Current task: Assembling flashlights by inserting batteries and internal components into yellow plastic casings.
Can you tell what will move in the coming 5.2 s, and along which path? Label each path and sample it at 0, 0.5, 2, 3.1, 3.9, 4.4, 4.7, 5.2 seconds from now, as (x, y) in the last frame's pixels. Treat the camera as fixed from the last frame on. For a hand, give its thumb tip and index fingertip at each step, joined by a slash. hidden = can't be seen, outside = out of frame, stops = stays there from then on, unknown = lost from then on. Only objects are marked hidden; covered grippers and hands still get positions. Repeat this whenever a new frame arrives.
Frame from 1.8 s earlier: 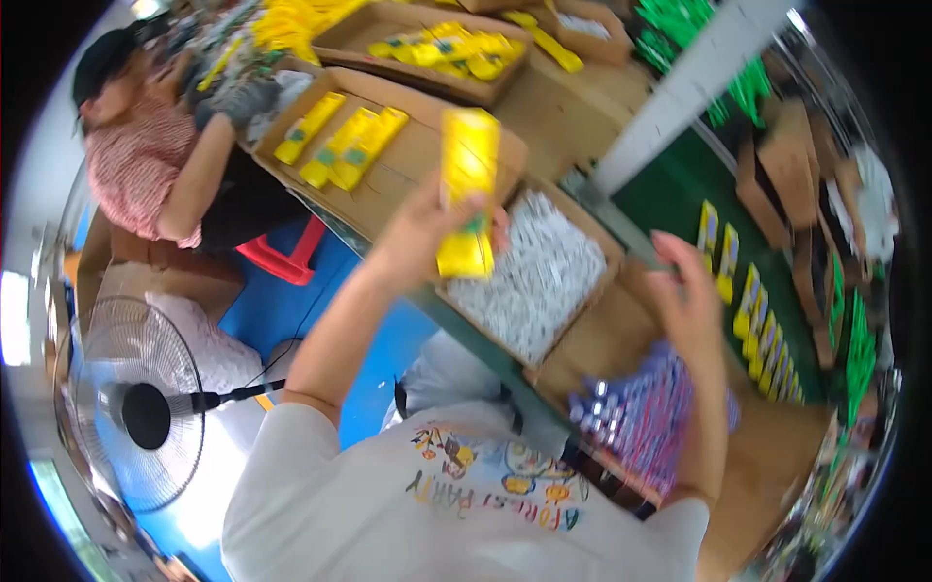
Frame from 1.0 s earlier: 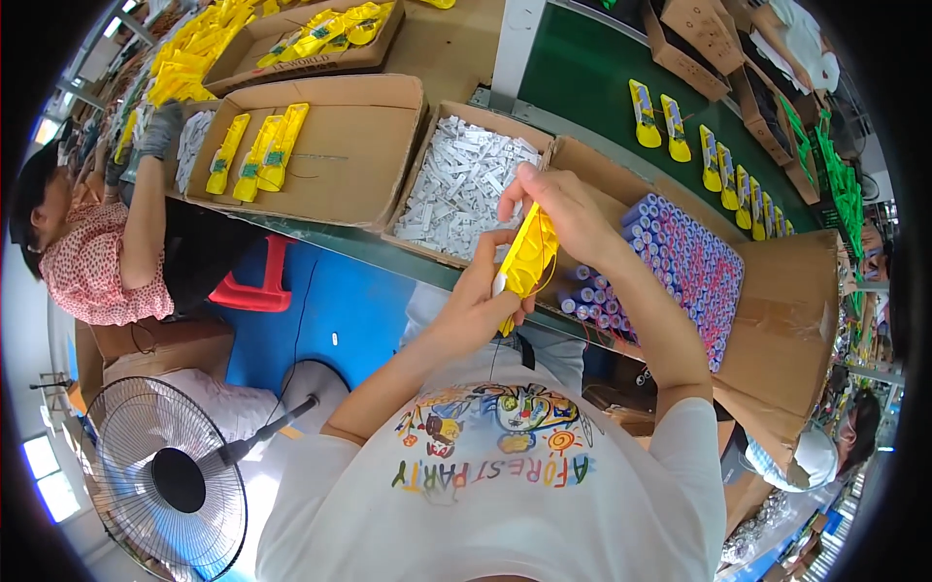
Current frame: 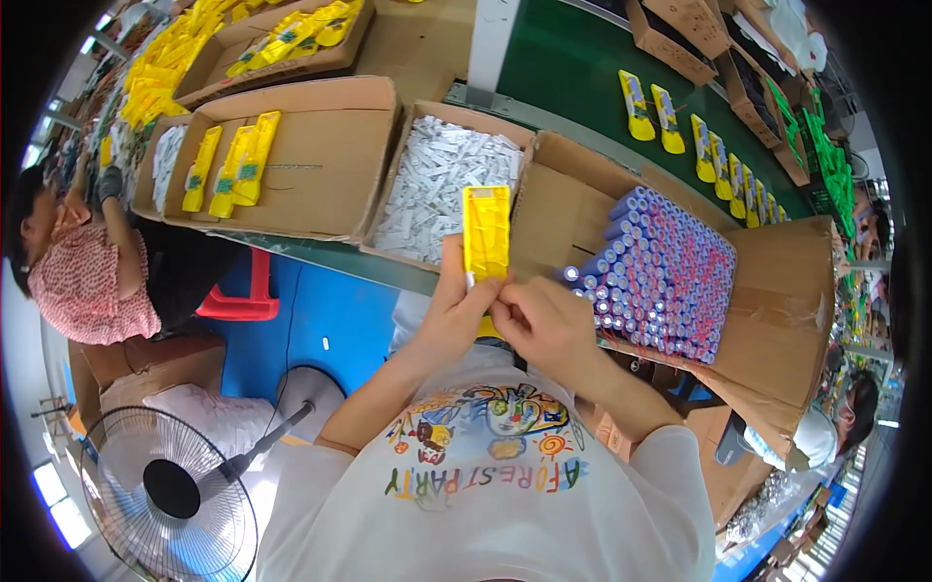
yellow flashlight casing: (486, 255) (503, 278) (434, 263) (630, 114) stops
yellow flashlight casing: (256, 157) (256, 157) (256, 157) (409, 202) (461, 251) (518, 287) (496, 273) (504, 304)
purple battery: hidden (512, 255) (435, 241) (631, 104) stops
left hand: (492, 274)/(489, 244) (507, 302)/(509, 249) (422, 264)/(428, 244) (412, 185)/(422, 165) (472, 270)/(471, 233) (505, 294)/(525, 258) (503, 297)/(501, 250) (512, 322)/(514, 268)
right hand: (496, 305)/(507, 298) (535, 289)/(508, 256) (434, 211)/(436, 199) (481, 206)/(448, 201) (575, 267)/(580, 237) (539, 289)/(547, 295) (553, 306)/(562, 280) (527, 340)/(501, 321)

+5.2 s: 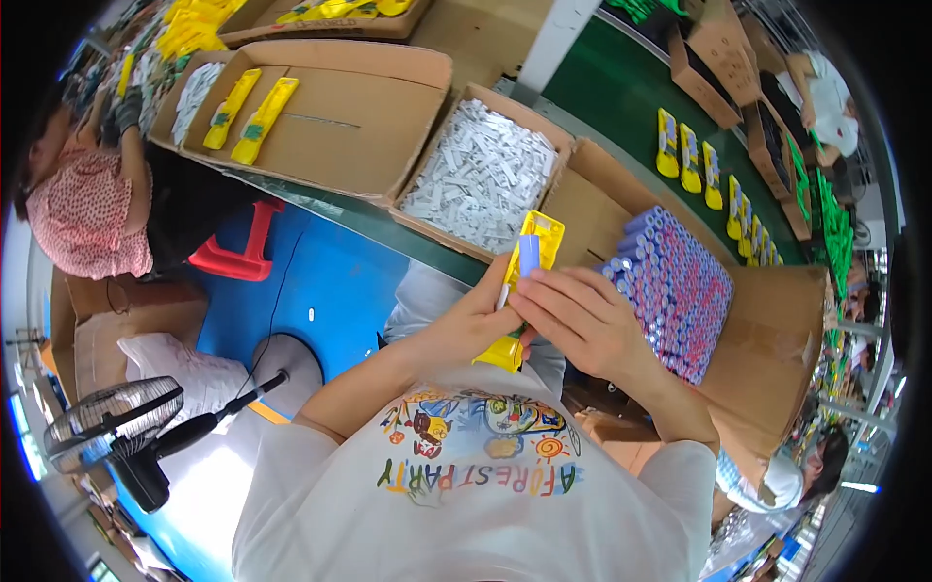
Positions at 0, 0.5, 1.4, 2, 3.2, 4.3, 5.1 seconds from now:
yellow flashlight casing: (523, 288) (503, 261) (445, 250) (487, 258) (676, 141) stops
yellow flashlight casing: (264, 121) (264, 121) (264, 121) (264, 121) (519, 223) (503, 258) (433, 228)
purple battery: (529, 258) (503, 223) (440, 227) (492, 233) (660, 124) stops
purple battery: hidden hidden hidden hidden hidden (506, 223) (421, 205)
small white plastic piece: hidden hidden (462, 172) (483, 190) hidden hidden hidden
left hand: (528, 307)/(536, 256) (504, 277)/(509, 223) (442, 250)/(452, 220) (488, 262)/(493, 222) (516, 271)/(523, 199) (508, 275)/(520, 224) (445, 229)/(441, 188)
right hand: (542, 325)/(524, 301) (525, 286)/(493, 266) (473, 178)/(470, 168) (496, 191)/(485, 184) (553, 240)/(544, 227) (535, 278)/(511, 261) (493, 192)/(490, 185)

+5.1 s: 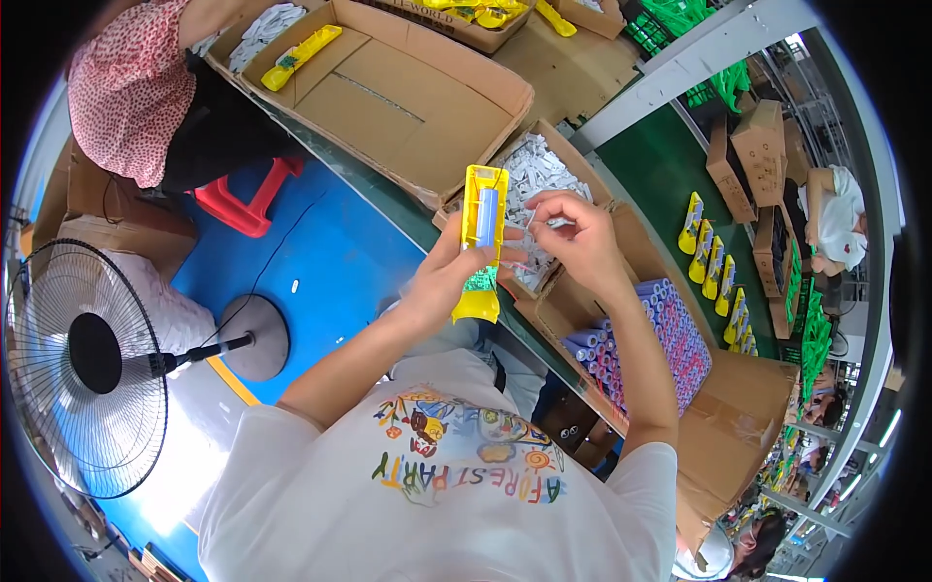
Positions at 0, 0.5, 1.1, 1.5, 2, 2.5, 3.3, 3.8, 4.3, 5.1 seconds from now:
yellow flashlight casing: (482, 243) (502, 260) (438, 228) (468, 249) (489, 262) (482, 253) (671, 218) (712, 226) stops
yellow flashlight casing: (301, 57) (301, 57) (301, 57) (301, 57) (301, 57) (301, 57) (284, 68) (422, 135) (534, 237) (539, 257)
purple battery: (486, 218) (513, 237) (442, 196) (473, 222) (499, 240) (490, 232) (679, 210) (717, 220) stops
left hand: (489, 246)/(493, 207) (511, 257)/(517, 242) (444, 219)/(449, 209) (482, 245)/(483, 229) (503, 270)/(505, 249) (494, 262)/(495, 238) (280, 78)/(273, 59) (418, 138)/(419, 110) (524, 214)/(558, 227) (531, 300)/(548, 243)
right hand: (537, 226)/(535, 219) (549, 216)/(544, 191) (510, 213)/(510, 202) (529, 212)/(525, 205) (527, 211)/(527, 196) (529, 222)/(539, 217) (688, 200)/(685, 195) (637, 269)/(636, 259) (573, 290)/(577, 252) (560, 275)/(570, 244)

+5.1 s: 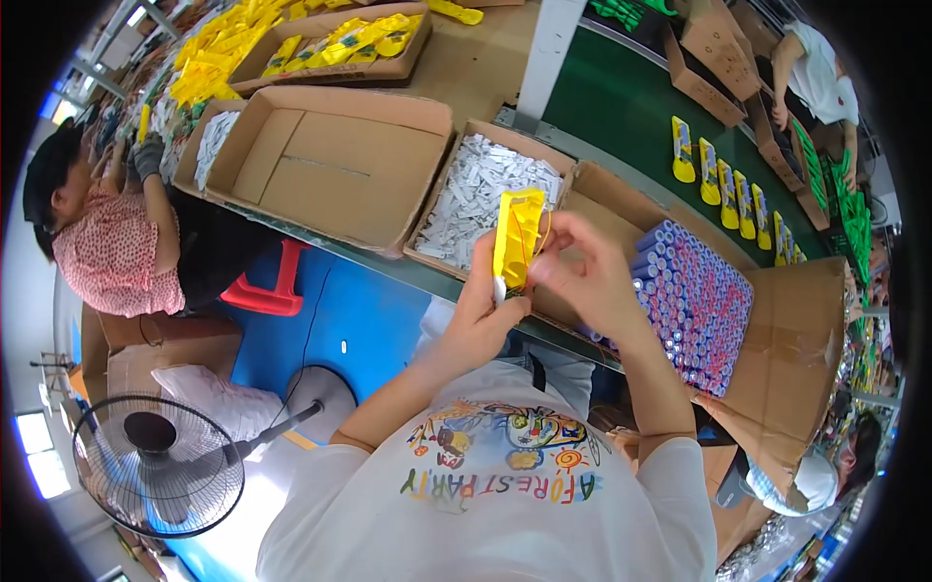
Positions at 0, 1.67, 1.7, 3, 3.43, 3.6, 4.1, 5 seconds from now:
yellow flashlight casing: (515, 255) (486, 271) (471, 266) (434, 261) (463, 275) (466, 276) (567, 242) (702, 156)
purple battery: hidden (490, 238) (474, 236) (428, 241) (470, 245) (475, 248) (567, 222) (707, 151)
small white plastic piece: hidden hidden hidden (518, 235) (489, 213) (494, 216) (545, 205) hidden
shallow cardboard tray: (329, 167) (329, 167) (329, 167) (329, 167) (329, 167) (329, 167) (329, 167) (315, 188)
left hand: (519, 300)/(518, 238) (503, 293)/(509, 253) (493, 292)/(500, 252) (483, 255)/(467, 221) (495, 254)/(497, 238) (496, 262)/(505, 243) (558, 261)/(568, 241) (330, 282)/(296, 255)
right hand: (530, 268)/(534, 232) (520, 306)/(498, 275) (513, 304)/(490, 273) (511, 247)/(533, 241) (505, 215)/(525, 236) (504, 218)/(525, 245) (559, 208)/(549, 199) (538, 17)/outside

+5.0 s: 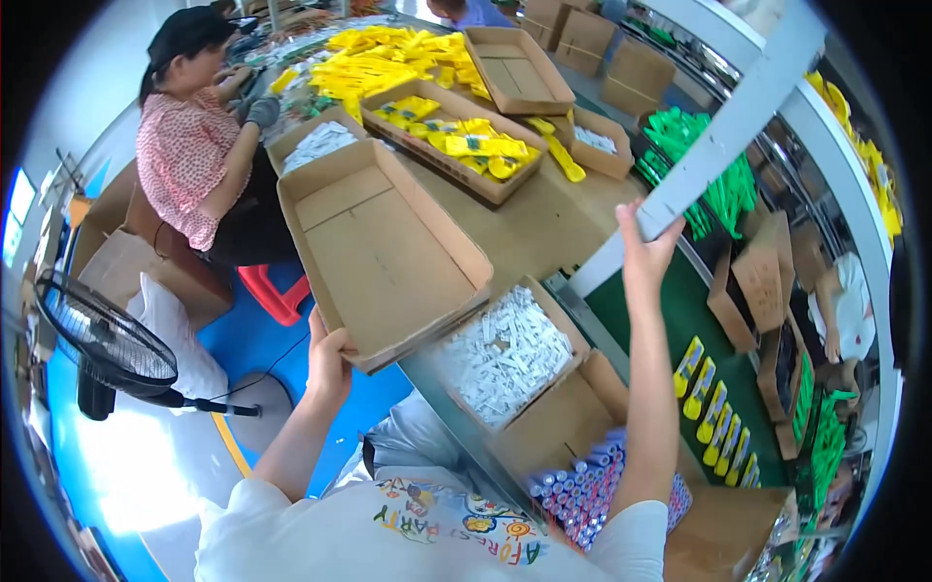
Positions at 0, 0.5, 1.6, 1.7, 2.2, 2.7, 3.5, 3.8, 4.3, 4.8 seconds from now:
yellow flashlight casing: (481, 147) (481, 147) (408, 244) (413, 244) (408, 226) (510, 384) (522, 422) (532, 439) (518, 442) (513, 438)
yellow flashlight casing: hidden hidden (427, 289) (441, 281) (449, 287) stops
shallow cardboard tray: (379, 250) (380, 26) (417, 55) (417, 55) (417, 55) (417, 55) (417, 55) (417, 55) (417, 55) hidden
cardboard tray of yellow casings: (454, 141) (454, 141) (381, 248) (384, 245) (393, 247) stops
left hand: (347, 334)/(331, 292) (395, 90)/(376, 96) (305, 256)/(314, 254) (331, 259)/(339, 258) (403, 269)/(414, 247) (519, 391)/(532, 379) (521, 445)/(539, 416) (520, 445)/(542, 434) (511, 458)/(535, 433) (506, 454)/(526, 432)
right hand: (626, 211)/(656, 199) (618, 203)/(651, 199) (623, 200)/(662, 199) (619, 198)/(657, 198) (628, 243)/(662, 231) (525, 440)/(506, 427) (577, 460)/(591, 451) (529, 460)/(538, 454) (577, 476)/(590, 467) (558, 486)/(564, 469)

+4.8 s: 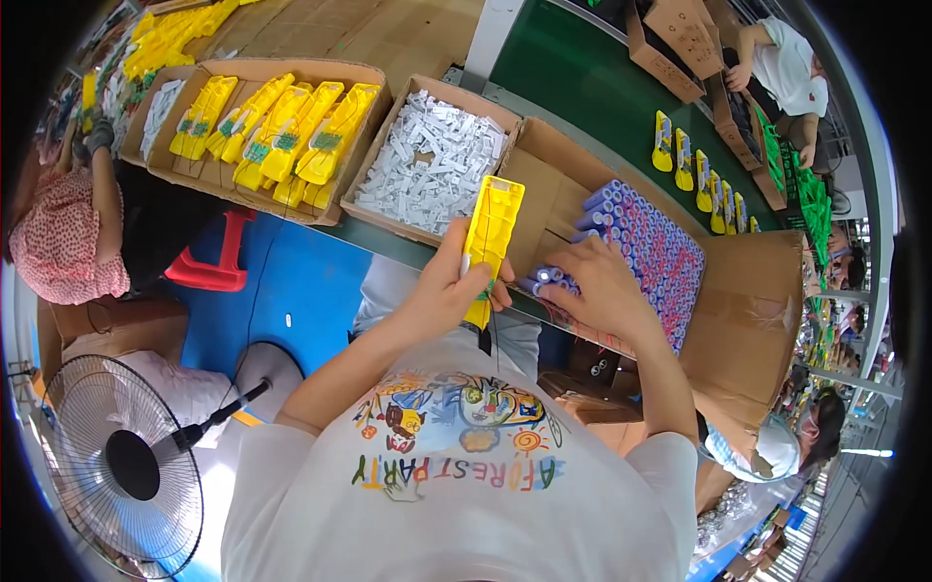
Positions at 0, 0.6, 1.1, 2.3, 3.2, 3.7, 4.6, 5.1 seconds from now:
yellow flashlight casing: (488, 250) (519, 271) (409, 223) (464, 241) (642, 138) stops
yellow flashlight casing: (338, 134) (338, 134) (338, 134) (338, 134) (304, 74) (462, 205) (496, 266) (387, 225)
purple battery: hidden (536, 236) (405, 194) (469, 219) (579, 160) (644, 129) stops
purple battery: hidden hidden hidden hidden hidden hidden (522, 234) (385, 198)
left hand: (488, 268)/(497, 235) (520, 284)/(533, 255) (409, 234)/(416, 197) (460, 239)/(460, 214) (359, 117)/(337, 92) (461, 233)/(460, 178) (510, 281)/(511, 222) (399, 236)/(397, 191)
right hand: (561, 282)/(559, 262) (542, 277)/(529, 260) (450, 198)/(438, 176) (470, 186)/(489, 198) (632, 87)/(629, 70) (477, 223)/(478, 211) (534, 283)/(524, 262) (448, 174)/(443, 159)

